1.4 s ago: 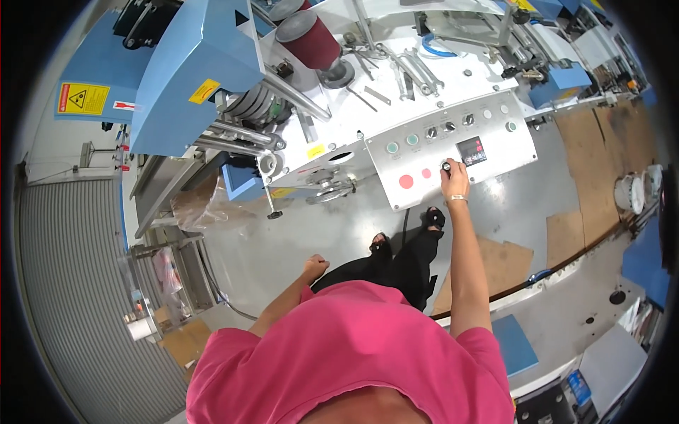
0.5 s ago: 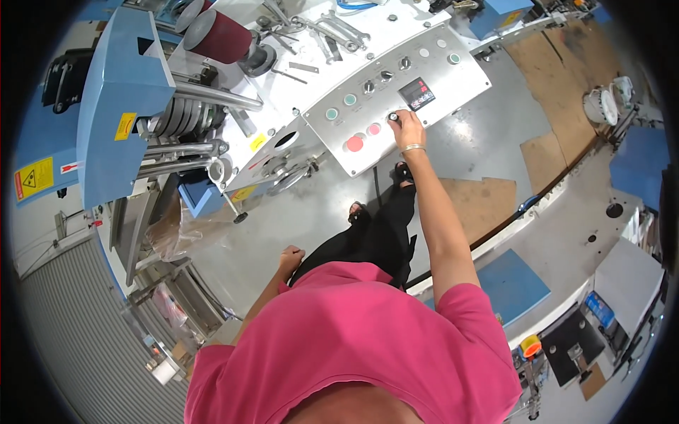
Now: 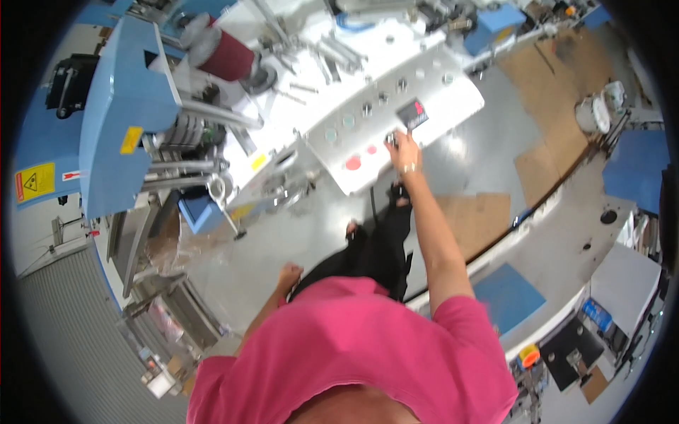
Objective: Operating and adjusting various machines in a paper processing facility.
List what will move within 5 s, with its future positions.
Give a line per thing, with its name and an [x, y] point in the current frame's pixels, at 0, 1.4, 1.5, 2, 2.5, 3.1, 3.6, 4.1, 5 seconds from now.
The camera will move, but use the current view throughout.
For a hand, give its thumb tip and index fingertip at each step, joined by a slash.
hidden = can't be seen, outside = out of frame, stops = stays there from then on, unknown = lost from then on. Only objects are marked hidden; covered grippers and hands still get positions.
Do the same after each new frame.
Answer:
left hand: [305, 276]/[303, 276] [335, 275]/[317, 266] [338, 274]/[319, 265] [341, 274]/[325, 264] [341, 276]/[325, 265] [342, 276]/[325, 264] [343, 274]/[326, 263] [345, 273]/[327, 262] [341, 288]/[340, 273]
right hand: [396, 150]/[401, 140] [391, 239]/[397, 233] [384, 252]/[394, 242] [370, 270]/[377, 261] [371, 273]/[376, 268] [370, 270]/[375, 266] [372, 267]/[376, 264] [373, 263]/[377, 261] [364, 271]/[368, 263]

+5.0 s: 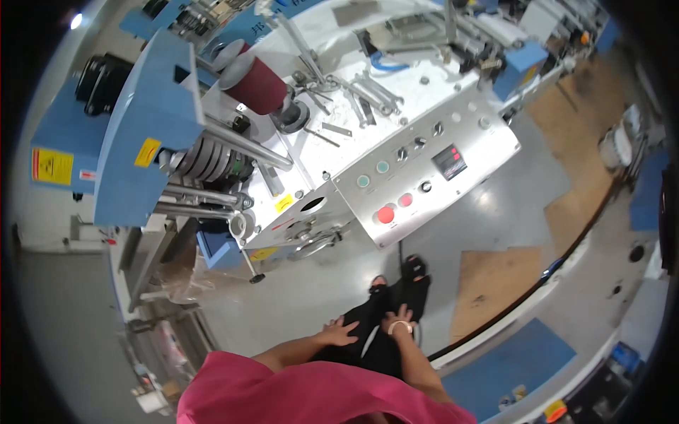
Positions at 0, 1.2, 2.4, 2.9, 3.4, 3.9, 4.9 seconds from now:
left hand: [357, 340]/[357, 322] [290, 364]/[294, 365] [196, 354]/[198, 355] [157, 312]/[158, 310] [159, 291]/[159, 295] [145, 250]/[145, 254] [133, 182]/[135, 182]
right hand: [384, 323]/[389, 313] [302, 345]/[307, 337] [167, 332]/[169, 330] [147, 310]/[147, 304] [138, 287]/[143, 281] [129, 244]/[134, 239] [126, 167]/[128, 164]

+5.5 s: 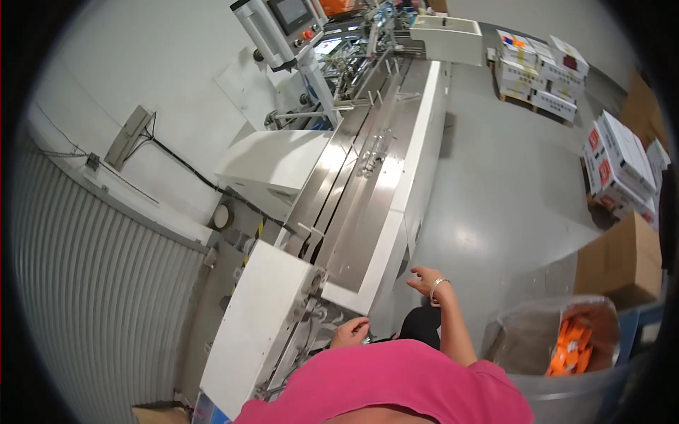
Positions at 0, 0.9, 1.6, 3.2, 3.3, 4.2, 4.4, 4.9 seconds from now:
left hand: [366, 326]/[365, 320] [367, 211]/[366, 209] [373, 128]/[372, 129] [286, 78]/[284, 87] [286, 77]/[284, 84] [276, 81]/[277, 81] [278, 82]/[278, 85] [313, 100]/[309, 105]
right hand: [409, 281]/[414, 269] [325, 63]/[324, 47] [308, 46]/[307, 33] [321, 47]/[316, 33] [321, 47]/[316, 33] [313, 29]/[303, 17] [311, 29]/[300, 17] [317, 38]/[309, 27]

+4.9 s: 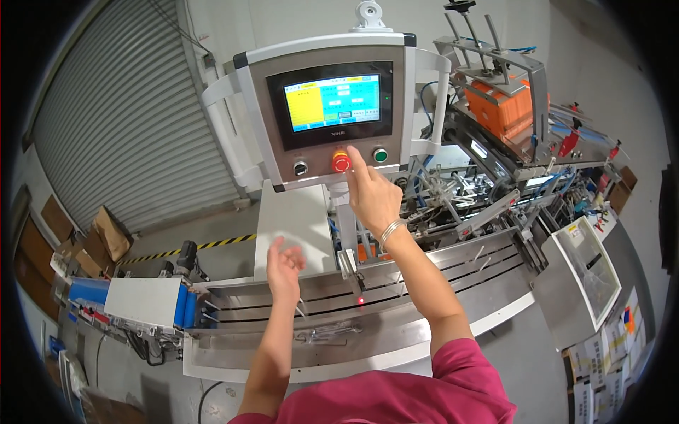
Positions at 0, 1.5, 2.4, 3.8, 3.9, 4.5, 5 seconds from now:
left hand: [272, 249]/[284, 241] [322, 352]/[320, 351] [311, 346]/[316, 351] [321, 372]/[320, 371] [320, 371]/[319, 371] [309, 292]/[310, 285] [300, 186]/[310, 184]
right hand: [357, 174]/[356, 148] [359, 177]/[360, 156] [354, 298]/[356, 290] [355, 265]/[356, 250] [355, 262]/[356, 245] [371, 194]/[385, 159] [376, 189]/[383, 160]

